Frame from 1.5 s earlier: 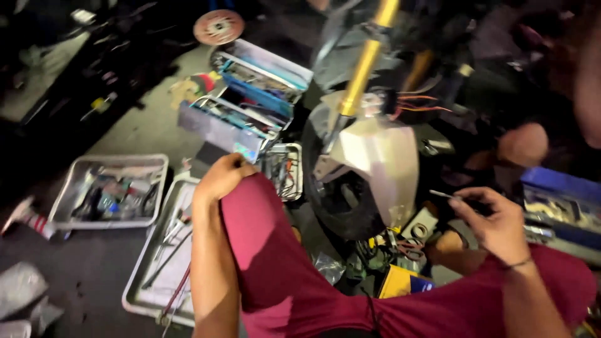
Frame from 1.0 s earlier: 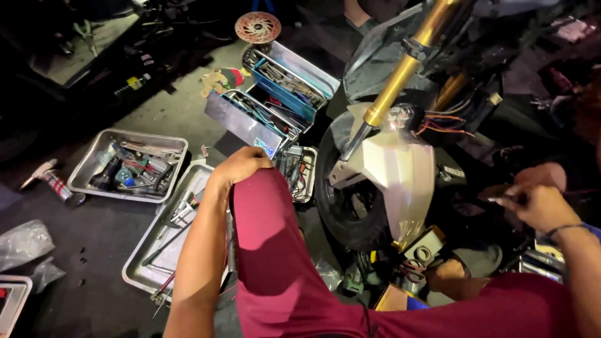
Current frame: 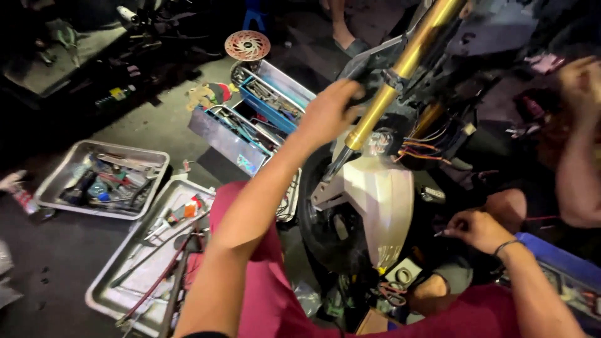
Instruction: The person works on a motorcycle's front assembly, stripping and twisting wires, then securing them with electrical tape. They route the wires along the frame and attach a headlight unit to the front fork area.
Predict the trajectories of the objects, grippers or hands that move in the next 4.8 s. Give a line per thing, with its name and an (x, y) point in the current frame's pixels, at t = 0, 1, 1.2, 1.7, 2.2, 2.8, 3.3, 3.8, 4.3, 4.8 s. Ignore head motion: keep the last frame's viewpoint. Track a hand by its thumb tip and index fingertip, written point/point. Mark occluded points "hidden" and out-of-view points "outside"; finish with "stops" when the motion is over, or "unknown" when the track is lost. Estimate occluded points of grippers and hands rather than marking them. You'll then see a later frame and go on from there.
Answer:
small metal bolt: (439, 234) (451, 239) (451, 238) (452, 240) (451, 239) (449, 236) (451, 240) (453, 242) hidden hidden
left hand: (353, 112)/(353, 106) (394, 97)/(402, 78) (391, 100)/(403, 80) (397, 89)/(401, 81) (395, 92)/(400, 80) (395, 89)/(404, 83) (395, 94)/(412, 81) (393, 94)/(416, 74) (406, 90)/(423, 78) unknown
right hand: (446, 234)/(450, 231) (459, 240)/(462, 240) (459, 238)/(462, 237) (459, 240)/(464, 239) (457, 240)/(463, 238) (456, 239)/(461, 235) (457, 241)/(462, 236) (459, 244)/(465, 240) (454, 239)/(462, 240) (456, 238)/(464, 237)

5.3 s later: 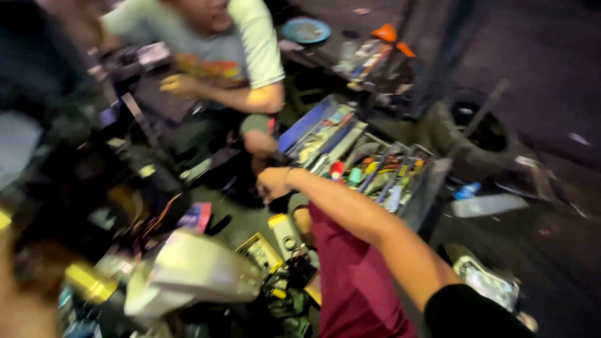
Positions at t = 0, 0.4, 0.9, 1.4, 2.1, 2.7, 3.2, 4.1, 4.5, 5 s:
small metal bolt: hidden hidden (264, 206) (271, 204) (271, 205) (272, 203) (272, 202) (249, 228) (258, 243) hidden
left hand: (76, 207)/(35, 193) (33, 253)/(22, 240) (44, 254)/(4, 234) (49, 250)/outside (41, 248)/(17, 238) (47, 243)/(9, 236) (29, 246)/(28, 235) (205, 244)/(197, 218) (268, 255)/(262, 226) (272, 252)/(277, 253)
right hand: (265, 204)/(266, 198) (266, 204)/(268, 198) (267, 204)/(267, 197) (272, 200)/(273, 195) (272, 200)/(274, 195) (274, 199)/(274, 194) (274, 198)/(275, 192) (255, 223)/(251, 218) (262, 248)/(264, 241) (274, 258)/(271, 234)

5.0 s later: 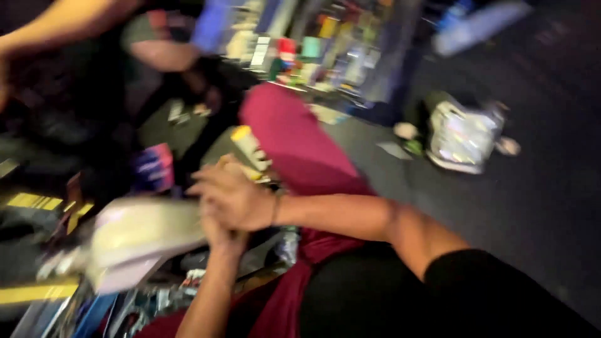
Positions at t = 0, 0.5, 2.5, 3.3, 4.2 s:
headlight unit with white cowl and turn signals: (464, 137) (464, 137) (283, 110) outside outside
left hand: (220, 193)/(226, 191) (244, 186)/(253, 193) (137, 276)/(146, 276) (44, 323)/(62, 317) outside
right hand: (217, 204)/(202, 181) (441, 161)/(440, 164) (330, 168)/(318, 147) (110, 188)/(88, 183) (44, 174)/(28, 174)

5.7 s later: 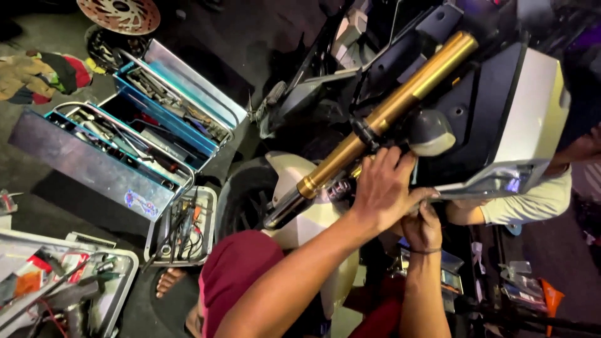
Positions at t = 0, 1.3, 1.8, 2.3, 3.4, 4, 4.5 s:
headlight unit with white cowl and turn signals: (498, 127) (499, 154) (499, 134) (500, 126) (454, 165) (445, 168) (442, 162)
left hand: (430, 196)/(415, 157) (432, 195)/(416, 168) (428, 185)/(412, 165) (433, 182)/(415, 158) (427, 184)/(420, 149) (436, 186)/(428, 151) (427, 182)/(423, 152)
right hand: (423, 203)/(417, 203) (418, 227)/(426, 227) (416, 215)/(415, 219) (416, 199)/(416, 205) (403, 192)/(409, 183) (417, 194)/(411, 187) (412, 193)/(408, 188)

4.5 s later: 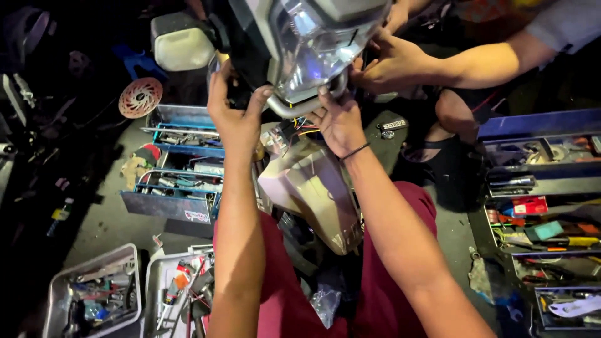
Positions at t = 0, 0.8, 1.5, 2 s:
headlight unit with white cowl and turn signals: (302, 42) (297, 47) (295, 51) (298, 57)

